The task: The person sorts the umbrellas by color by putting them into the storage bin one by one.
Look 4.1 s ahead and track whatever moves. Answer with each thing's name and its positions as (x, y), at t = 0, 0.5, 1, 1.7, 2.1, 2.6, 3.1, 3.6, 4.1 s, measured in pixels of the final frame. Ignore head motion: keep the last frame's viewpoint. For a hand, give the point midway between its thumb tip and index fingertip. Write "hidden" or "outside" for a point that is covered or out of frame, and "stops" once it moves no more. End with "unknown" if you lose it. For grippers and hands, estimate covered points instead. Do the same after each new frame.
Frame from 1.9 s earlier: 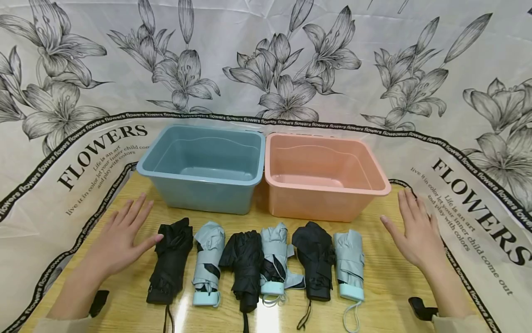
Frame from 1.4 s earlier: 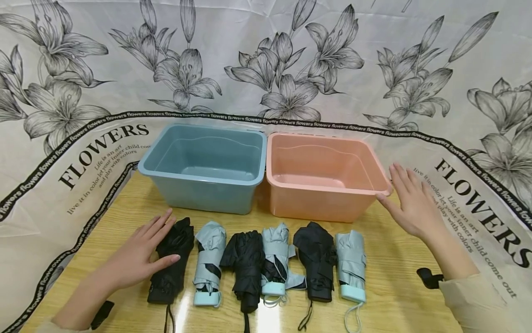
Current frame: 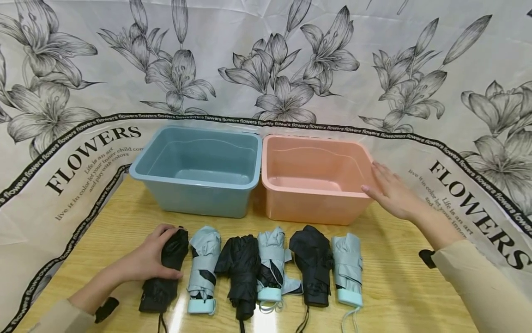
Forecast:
black folded umbrella: (165, 269) (163, 268) (166, 242) (181, 160) (194, 136) (211, 152) (226, 164) (228, 168) (231, 171)
left hand: (192, 249) (192, 251) (189, 225) (192, 140) (198, 116) (220, 134) (241, 154) (243, 161) (242, 168)

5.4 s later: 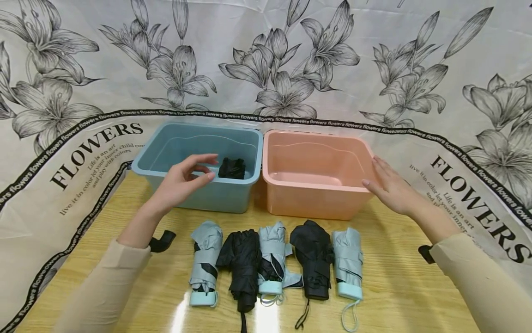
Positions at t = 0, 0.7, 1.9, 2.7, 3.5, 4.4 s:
light blue folded umbrella: (206, 263) (206, 263) (207, 263) (205, 253) (237, 195) (307, 145)
left hand: (224, 166) (220, 226) (225, 244) (223, 239) (248, 185) (323, 135)

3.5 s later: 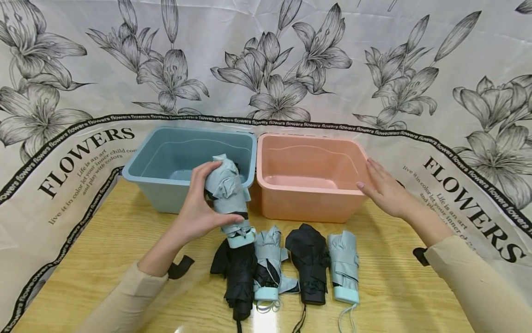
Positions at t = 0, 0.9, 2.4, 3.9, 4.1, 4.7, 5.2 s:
light blue folded umbrella: (230, 201) (300, 148) (301, 172) (295, 176) stops
left hand: (242, 190) (317, 138) (314, 175) (309, 170) (286, 187) (250, 239) (253, 251)

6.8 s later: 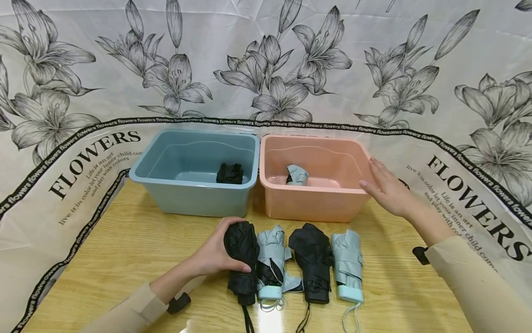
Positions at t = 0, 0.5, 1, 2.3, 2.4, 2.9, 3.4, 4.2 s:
black folded umbrella: (242, 262) (230, 237) (212, 184) (204, 161) (205, 162) (209, 170) (208, 174) (205, 173)
left hand: (257, 242) (245, 223) (223, 169) (222, 154) (222, 156) (223, 169) (216, 174) (226, 160)

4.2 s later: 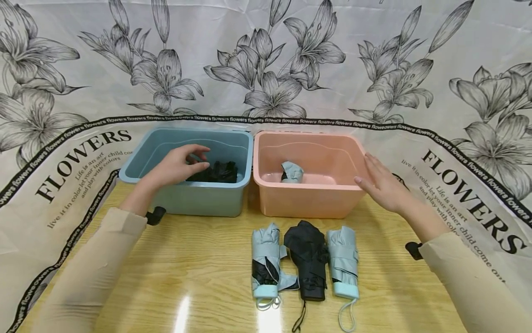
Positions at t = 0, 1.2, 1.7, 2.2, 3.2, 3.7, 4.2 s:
light blue umbrella with black lining: (266, 262) (266, 262) (267, 262) (267, 262) (260, 256) (261, 229) (275, 171)
left hand: (219, 158) (270, 232) (278, 243) (280, 245) (273, 238) (271, 212) (279, 156)

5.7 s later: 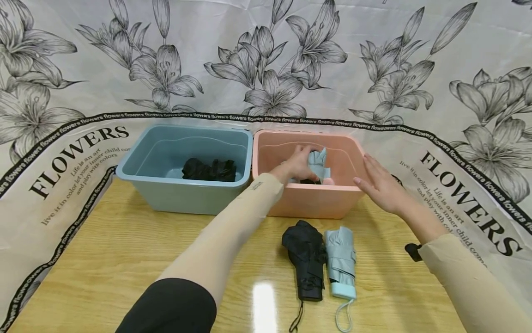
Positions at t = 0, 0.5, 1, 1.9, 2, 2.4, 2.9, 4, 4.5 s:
left hand: (326, 163) (325, 171) (326, 172) (324, 174) (322, 183) (321, 219) (327, 245) stops

